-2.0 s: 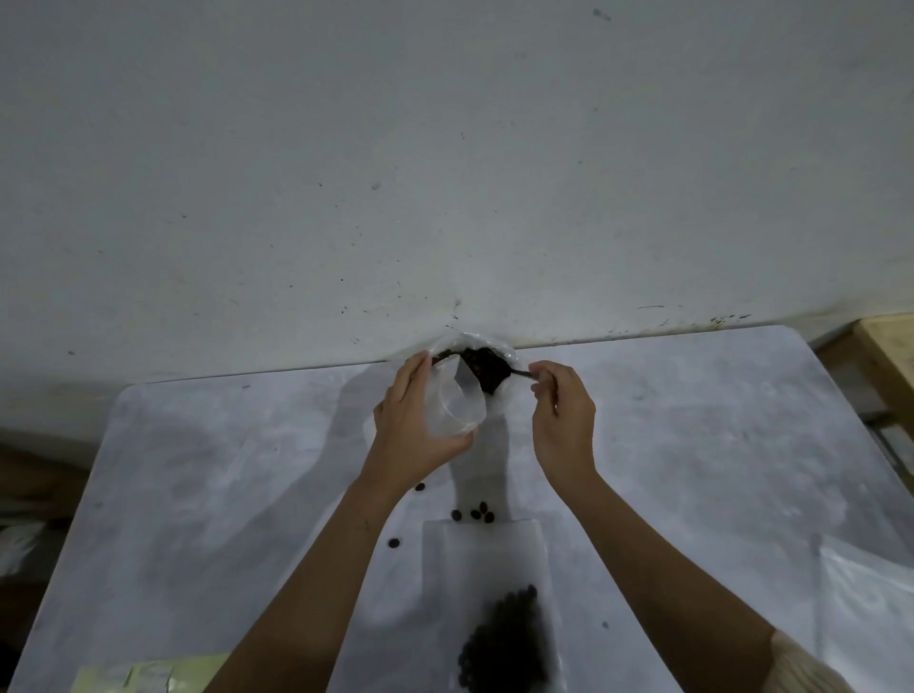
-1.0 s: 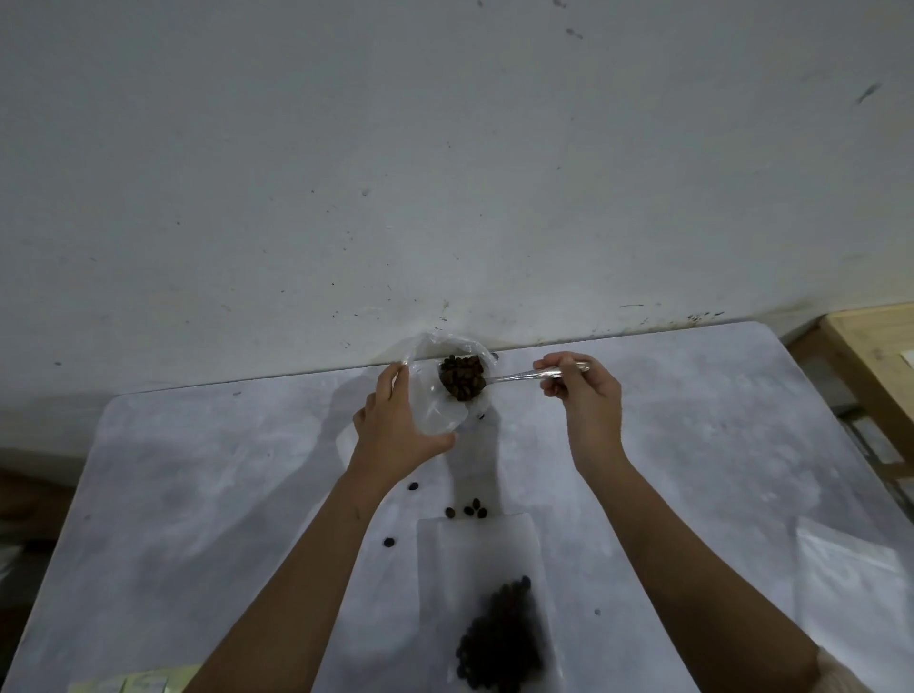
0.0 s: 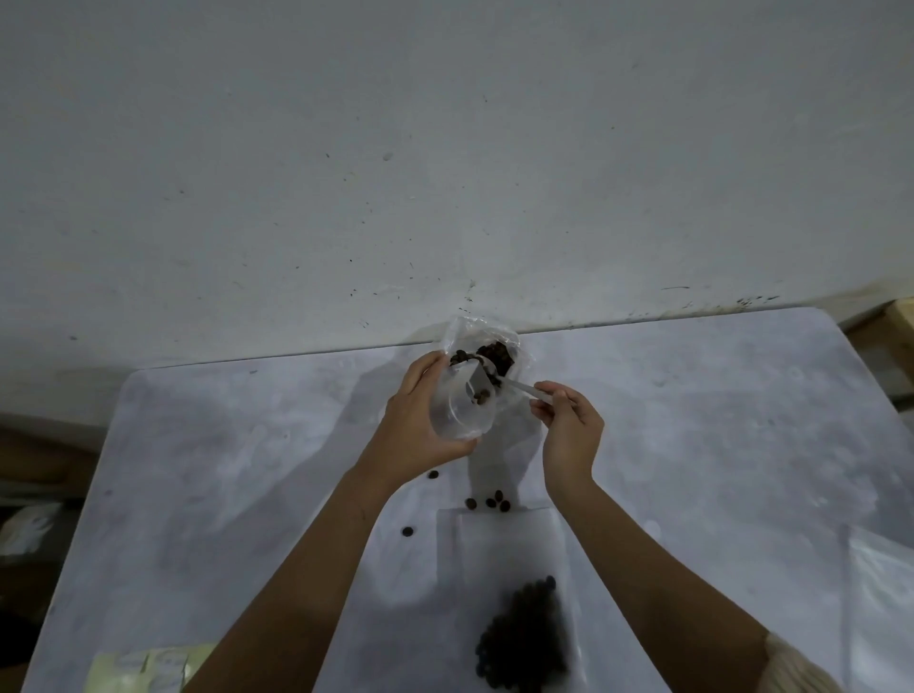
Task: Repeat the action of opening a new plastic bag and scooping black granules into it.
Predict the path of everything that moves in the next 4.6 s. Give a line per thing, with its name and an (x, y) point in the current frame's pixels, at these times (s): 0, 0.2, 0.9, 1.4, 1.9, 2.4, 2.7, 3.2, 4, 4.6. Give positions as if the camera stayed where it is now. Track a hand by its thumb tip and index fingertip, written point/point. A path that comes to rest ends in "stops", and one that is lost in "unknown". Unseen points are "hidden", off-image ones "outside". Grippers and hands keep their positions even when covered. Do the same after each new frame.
metal spoon: (517, 386) (516, 397) (545, 377) (534, 361) (540, 377) (531, 385) (544, 365) (540, 363) (482, 397) hidden
small clear zip bag: (458, 403) (461, 404) (456, 393) (455, 406) (469, 404) (455, 399) (444, 391) (451, 399) (427, 409) (421, 445)
left hand: (488, 439)/(452, 353) (490, 441)/(457, 355) (483, 431)/(435, 355) (486, 442)/(444, 361) (502, 436)/(465, 354) (484, 427)/(435, 354) (477, 421)/(418, 352) (485, 433)/(435, 352) (461, 434)/(411, 356) (392, 401)/(388, 352)
right hand: (558, 396)/(538, 388) (546, 395)/(529, 391) (607, 362)/(588, 366) (564, 377)/(549, 362) (587, 390)/(565, 382) (579, 388)/(560, 385) (616, 358)/(595, 359) (612, 355)/(590, 358) (504, 403)/(496, 385) (466, 385)/(470, 358)

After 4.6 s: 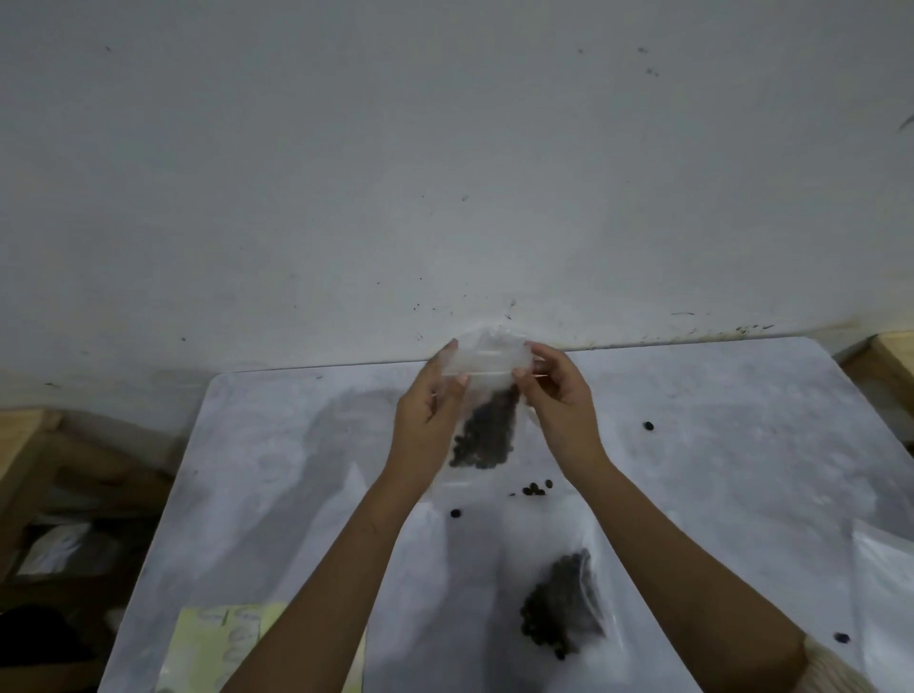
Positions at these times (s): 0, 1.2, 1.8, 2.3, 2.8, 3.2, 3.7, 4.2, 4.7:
small clear zip bag: (483, 414) (572, 542) (511, 562) stops
small clear zip bag: (887, 603) (887, 603) (887, 603) (887, 603) outside (872, 491) (523, 424) (443, 418) (472, 400)
left hand: (464, 374)/(459, 340) (548, 453)/(542, 447) (534, 484)/(517, 453) (879, 580)/(851, 543) (891, 555)/(882, 533) (842, 426)/(858, 435) (488, 424)/(492, 405) (425, 395)/(428, 382) (442, 402)/(453, 397)
right hand: (518, 369)/(520, 350) (591, 461)/(593, 478) (595, 497)/(598, 472) outside outside outside/(908, 418) (523, 362)/(521, 342) (426, 354)/(437, 356) (508, 388)/(503, 413)

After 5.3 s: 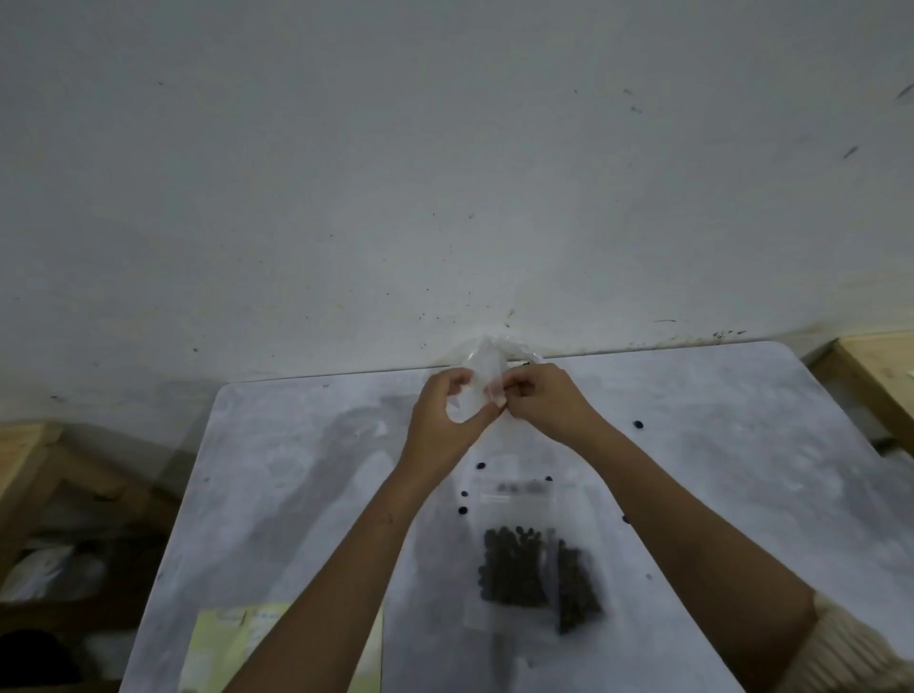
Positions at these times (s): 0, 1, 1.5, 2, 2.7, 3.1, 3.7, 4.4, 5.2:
metal spoon: hidden hidden (513, 406) (544, 366) (555, 372) (555, 374) (546, 409) (571, 379) (570, 376)
small clear zip bag: (478, 396) (504, 437) (486, 402) (496, 387) (498, 401) (523, 400) (513, 401) (502, 408) (507, 401)
left hand: (505, 401)/(480, 374) (516, 472)/(505, 385) (508, 429)/(480, 376) (514, 417)/(495, 359) (520, 423)/(480, 368) (548, 427)/(498, 359) (534, 432)/(507, 360) (522, 433)/(483, 373) (525, 431)/(489, 369)
right hand: (507, 399)/(490, 399) (498, 449)/(498, 424) (519, 419)/(534, 429) (575, 354)/(570, 359) (578, 383)/(565, 371) (571, 395)/(563, 380) (579, 412)/(565, 404) (627, 373)/(610, 368) (616, 357)/(598, 360)

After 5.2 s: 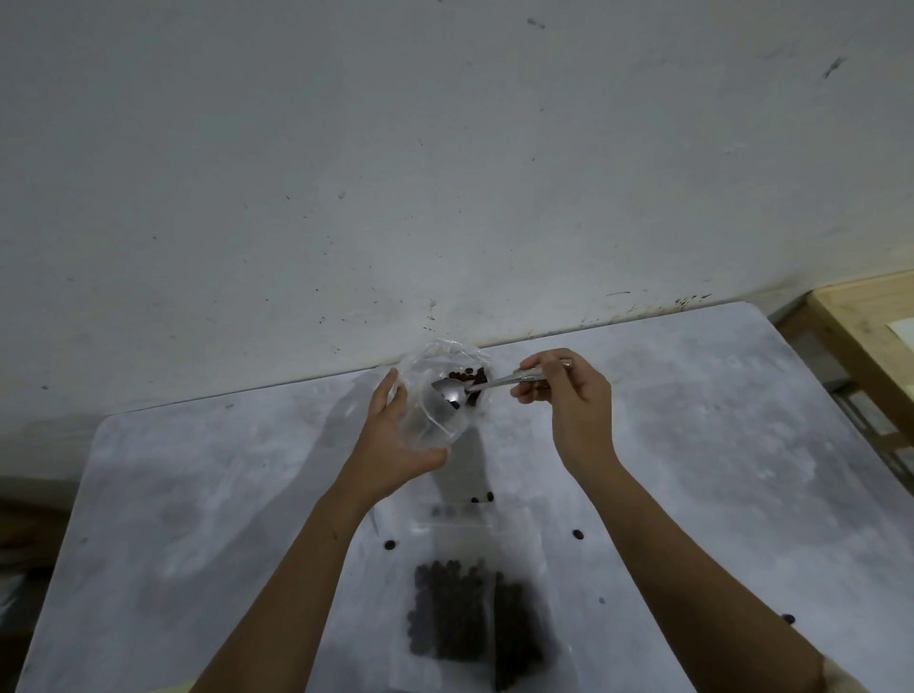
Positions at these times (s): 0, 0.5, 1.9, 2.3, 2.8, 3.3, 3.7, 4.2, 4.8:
metal spoon: (500, 381) (508, 382) (529, 383) (502, 384) (504, 377) (497, 375) (500, 380) (486, 416) (518, 376)
right hand: (549, 358)/(526, 364) (529, 396)/(511, 381) (601, 374)/(580, 377) (551, 361)/(523, 372) (525, 397)/(507, 382) (516, 387)/(501, 374) (520, 396)/(506, 380) (522, 418)/(499, 413) (586, 370)/(561, 371)

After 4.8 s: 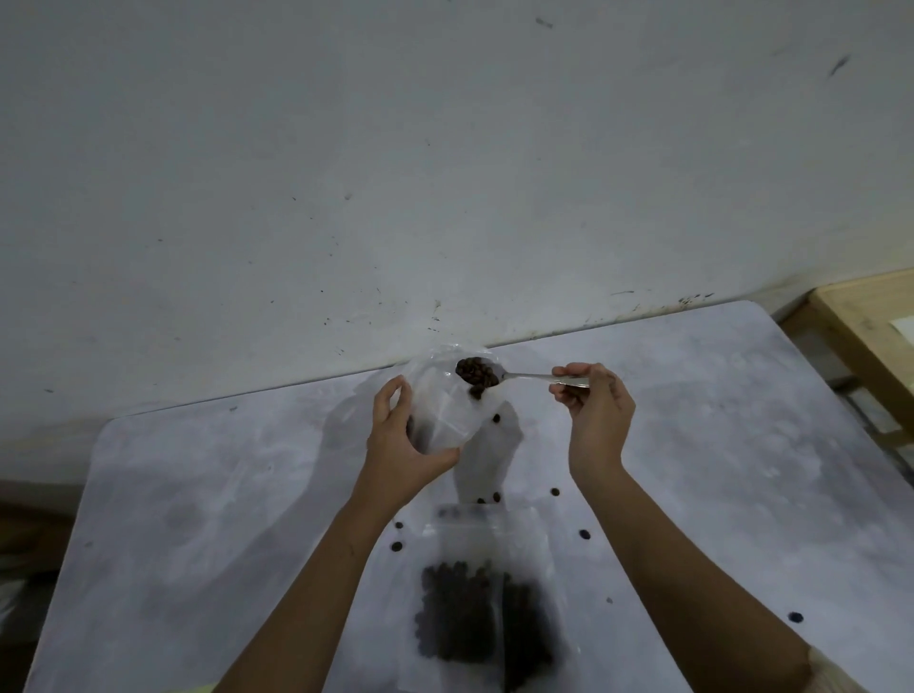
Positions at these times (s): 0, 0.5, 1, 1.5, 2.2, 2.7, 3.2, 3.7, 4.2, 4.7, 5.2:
metal spoon: (526, 376) (524, 374) (497, 381) (492, 375) (507, 393) (502, 422) (534, 385) (539, 375) (510, 397) (501, 422) (498, 395)
small clear zip bag: (440, 419) (439, 417) (443, 436) (442, 439) (426, 421) (430, 409) (436, 423) (436, 418) (425, 420) (427, 418) (414, 419)
left hand: (465, 445)/(408, 376) (463, 447)/(413, 380) (464, 467)/(416, 394) (472, 462)/(411, 400) (454, 445)/(416, 384) (454, 434)/(419, 374) (463, 449)/(412, 386) (460, 445)/(420, 391) (453, 447)/(413, 382) (453, 446)/(424, 385) (439, 445)/(393, 386)
right hand: (593, 370)/(569, 371) (586, 362)/(553, 365) (514, 404)/(499, 387) (500, 405)/(491, 384) (548, 403)/(526, 396) (542, 423)/(520, 419) (607, 380)/(579, 381) (599, 366)/(566, 369) (539, 410)/(521, 403) (535, 418)/(514, 417) (556, 394)/(534, 394)

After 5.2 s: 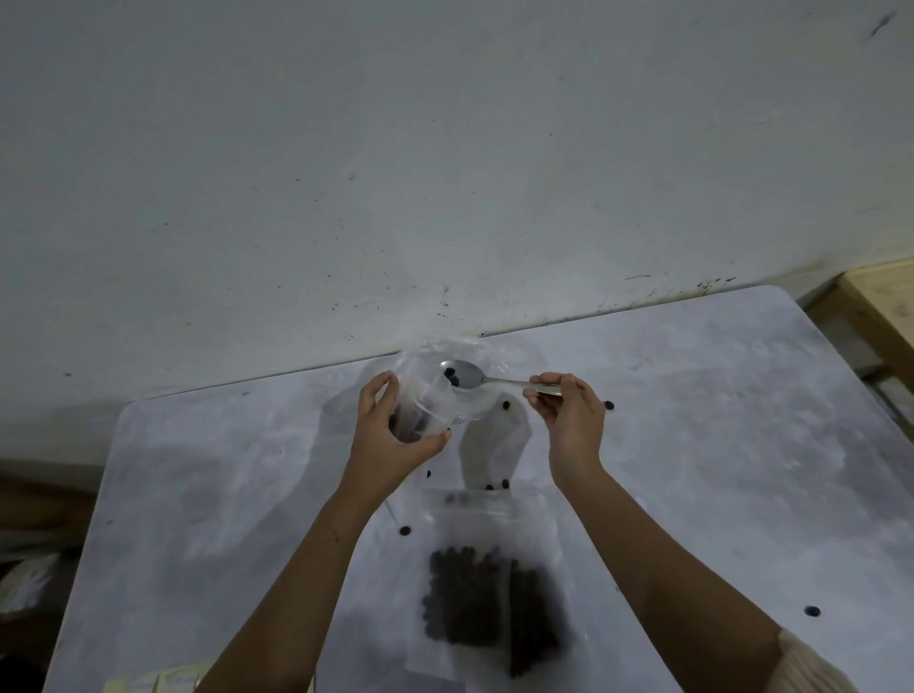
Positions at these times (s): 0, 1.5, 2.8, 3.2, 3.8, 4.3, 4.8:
metal spoon: (507, 381) (592, 371) (548, 394) (530, 401) (559, 487) hidden hidden
small clear zip bag: (421, 406) (406, 418) (405, 447) (392, 462) (422, 487) (428, 474) (438, 431)
left hand: (447, 432)/(401, 372) (434, 441)/(384, 384) (442, 461)/(400, 405) (438, 470)/(406, 420) (366, 431)/(367, 400) (404, 406)/(400, 386) (389, 372)/(386, 349)
right hand: (566, 381)/(544, 381) (656, 394)/(631, 386) (576, 432)/(566, 416) (545, 417)/(540, 397) (448, 413)/(453, 391) (424, 412)/(434, 396) (447, 369)/(454, 381)

